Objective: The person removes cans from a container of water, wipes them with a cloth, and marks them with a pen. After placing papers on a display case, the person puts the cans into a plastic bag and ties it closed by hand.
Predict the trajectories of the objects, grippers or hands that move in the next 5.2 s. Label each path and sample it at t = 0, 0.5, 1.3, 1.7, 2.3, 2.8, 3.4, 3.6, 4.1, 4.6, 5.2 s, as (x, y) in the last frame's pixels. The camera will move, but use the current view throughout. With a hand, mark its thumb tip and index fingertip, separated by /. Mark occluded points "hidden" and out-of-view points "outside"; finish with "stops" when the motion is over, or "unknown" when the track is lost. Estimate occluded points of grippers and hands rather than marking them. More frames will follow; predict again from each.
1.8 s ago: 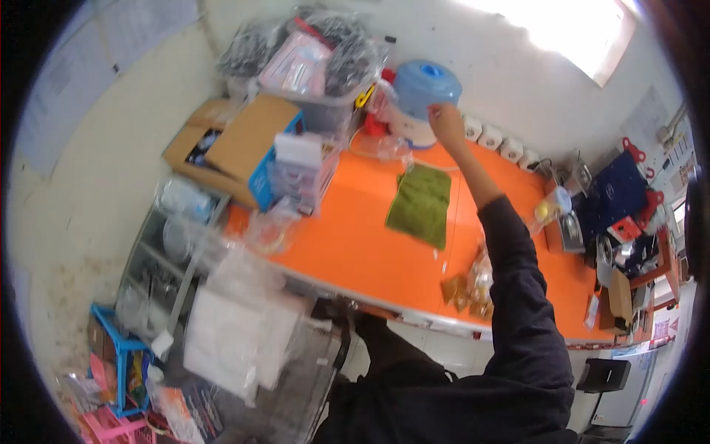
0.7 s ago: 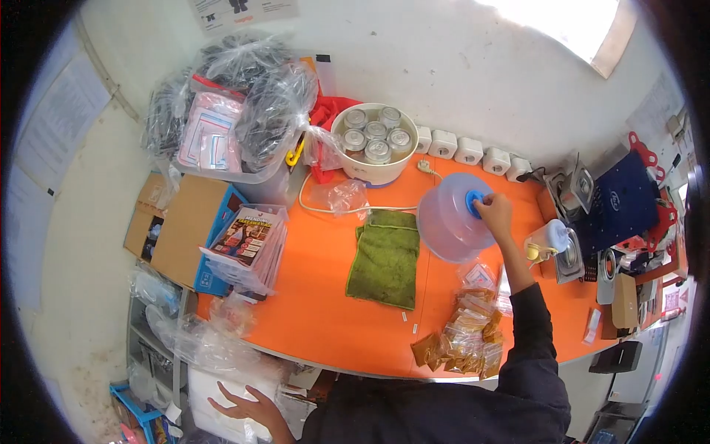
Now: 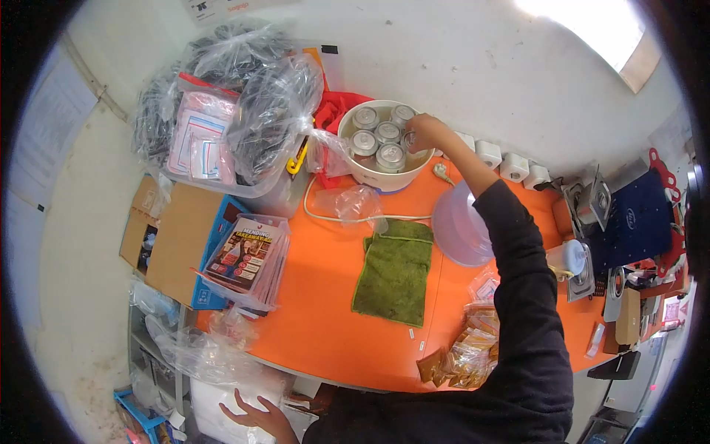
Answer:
silver can: (413, 143) (415, 119) (397, 113) (408, 121) (326, 286) stops
silver can: (389, 158) (389, 158) (389, 158) (389, 158) (389, 158) (389, 158) (389, 158) (389, 158) (385, 160) (410, 117) (415, 139)
white marker pen with black cap: hidden hidden hidden hidden hidden hidden (407, 305) (423, 303) stops
left hand: (255, 393)/(233, 388) (254, 384)/(235, 377) (262, 387)/(243, 380) (264, 389)/(246, 383) (302, 382)/(281, 363) (303, 362)/(286, 352) (305, 368)/(293, 353) (292, 375)/(281, 361) (280, 386)/(268, 374) (279, 381)/(267, 369) (289, 373)/(278, 360)
right hand: (412, 148)/(409, 130) (416, 112)/(419, 94) (391, 101)/(409, 99) (406, 102)/(417, 121) (336, 290)/(333, 254) (515, 4)/outside (434, 299)/(426, 292) (421, 270)/(418, 255) (373, 161)/(401, 150) (427, 88)/(416, 98) (408, 125)/(428, 122)

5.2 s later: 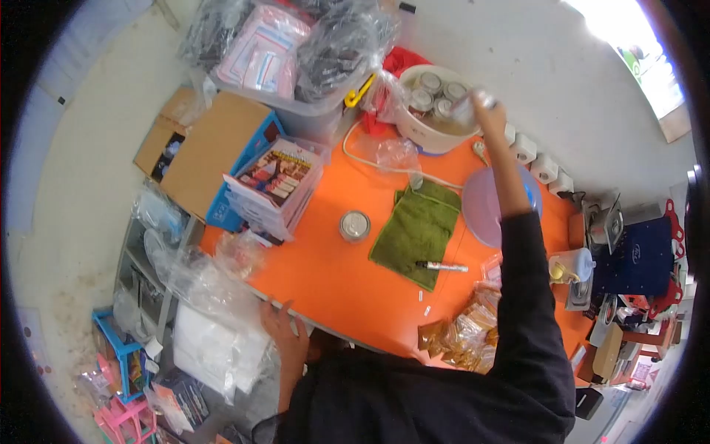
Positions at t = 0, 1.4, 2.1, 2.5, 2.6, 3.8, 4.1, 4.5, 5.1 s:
silver can: (473, 108) (324, 232) stops
silver can: (444, 109) (470, 110) (453, 97) (441, 127) (421, 159) (351, 216) stops
silver can: (455, 92) (455, 92) (455, 92) (455, 92) (455, 92) (476, 70) (465, 73) (471, 88) (359, 248)
left hand: (293, 310)/(285, 294) (314, 267)/(306, 247) (315, 273)/(307, 254) (341, 263)/(345, 246) (349, 257)/(356, 242) (325, 282)/(334, 272) (330, 293)/(339, 282) (331, 300)/(339, 289) (351, 282)/(343, 257)
right hand: (469, 93)/(484, 99) (469, 99)/(484, 92) (455, 70)/(456, 81) (429, 129)/(443, 111) (408, 173)/(422, 140) (487, 55)/(486, 60) (462, 56)/(461, 66) (465, 76)/(472, 85) (381, 238)/(376, 215)

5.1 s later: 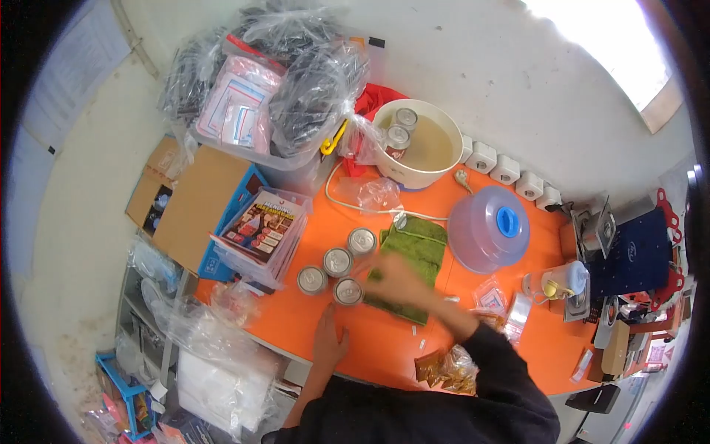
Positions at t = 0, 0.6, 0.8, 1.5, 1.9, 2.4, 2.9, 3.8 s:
silver can: (405, 119) (405, 117) (432, 98) (436, 118) (340, 213) (337, 227) stops
silver can with dark red label: (397, 140) (397, 140) (397, 140) (397, 140) (397, 140) (397, 140) (402, 135) (435, 128)
left hand: (344, 324)/(334, 302) (336, 330)/(335, 312) (333, 331)/(332, 314) (332, 335)/(335, 321) (333, 342)/(339, 328) (330, 334)/(335, 322) (325, 331)/(330, 318) (320, 340)/(324, 330)
right hand: (366, 283)/(360, 262) (400, 113)/(416, 104) (427, 92)/(444, 82) (444, 88)/(449, 97) (333, 228)/(338, 186) (367, 158)/(373, 150) (401, 137)/(409, 112) (436, 105)/(432, 115)

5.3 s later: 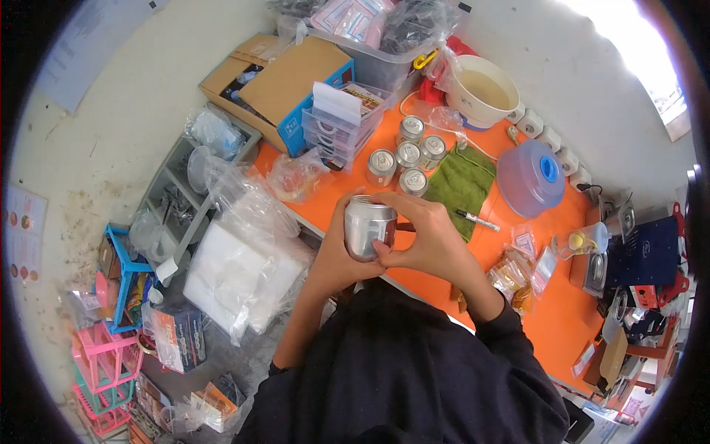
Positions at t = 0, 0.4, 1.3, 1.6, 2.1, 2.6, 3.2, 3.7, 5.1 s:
silver can: (413, 183) (413, 183) (413, 183) (413, 183) (413, 183) (413, 183) (413, 183) (413, 183) (408, 204)
silver can with dark red label: (369, 228) (377, 231) (352, 211) (354, 212) (358, 214) (358, 213) (380, 222) (388, 222) (351, 202)
left hand: (388, 255)/(365, 190) (396, 258)/(376, 193) (393, 234)/(332, 176) unknown
right hand: (381, 243)/(371, 196) (392, 245)/(385, 199) (387, 232)/(393, 215) (389, 231)/(393, 220) (392, 227)/(397, 216) (392, 232)/(397, 220) (439, 208)/(443, 196) (416, 224)/(423, 220) (422, 205)/(423, 172)

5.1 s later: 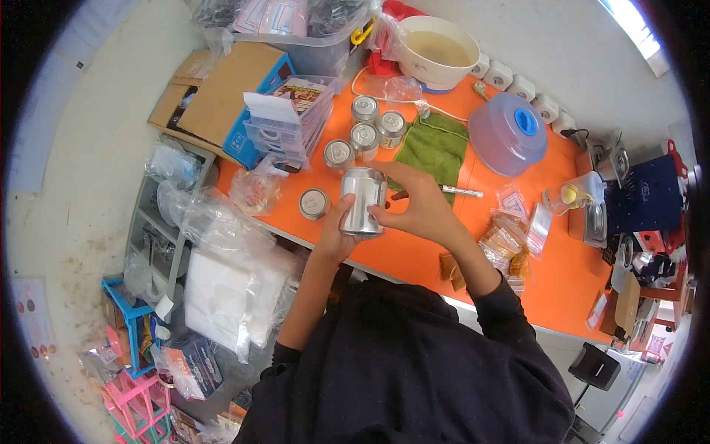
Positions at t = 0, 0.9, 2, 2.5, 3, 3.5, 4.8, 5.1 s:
silver can: (338, 157) (338, 157) (338, 157) (334, 158) (347, 177) (366, 204) (376, 204) (357, 204)
silver can: (363, 201) (358, 215) (365, 225) stops
left hand: (343, 188)/(368, 185) (364, 216)/(360, 190) (379, 239)/(358, 204) (344, 218)/(312, 204) (329, 168)/(354, 157) (361, 196)/(379, 178) (397, 209)/(372, 177) (376, 208)/(357, 178)
right hand: (373, 203)/(368, 165) (396, 204)/(382, 181) (440, 214)/(439, 212) (348, 169)/(323, 144) (354, 184)/(338, 131) (377, 215)/(363, 162) (402, 219)/(409, 207) (453, 209)/(455, 204)

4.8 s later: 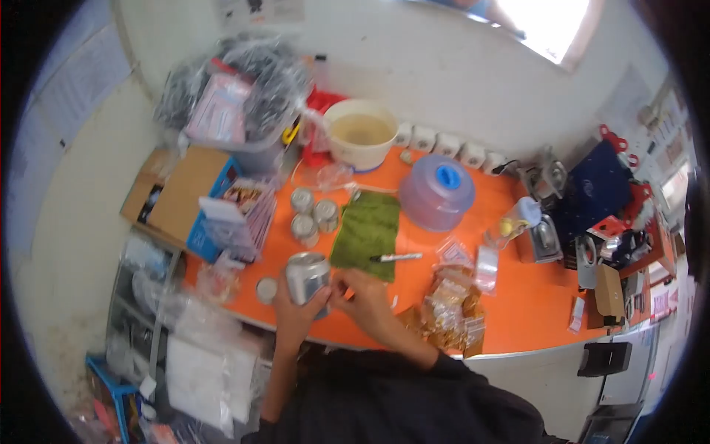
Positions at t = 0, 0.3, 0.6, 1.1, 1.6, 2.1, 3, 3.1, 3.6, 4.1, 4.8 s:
silver can: (309, 283) (297, 284) (278, 250) (283, 256) (283, 256) (283, 256) (283, 256) (283, 256) (283, 256) (283, 256) hidden
silver can: (304, 230) (304, 230) (304, 230) (309, 237) (305, 259) (306, 278) (296, 311) (285, 334) outside outside outside
left hand: (324, 284)/(302, 262) (310, 286)/(294, 264) (290, 255)/(272, 232) (291, 263)/(275, 223) (294, 244)/(311, 232) (301, 263)/(307, 247) (284, 307)/(276, 287) (271, 332)/(269, 309) outside/(222, 443) outside outside
right hand: (332, 291)/(335, 280) (392, 274)/(393, 269) (359, 253)/(353, 247) (310, 245)/(303, 210) (310, 267)/(305, 226) (316, 280)/(316, 249) (311, 311)/(288, 282) (300, 326)/(271, 299) outside/(225, 441) outside outside

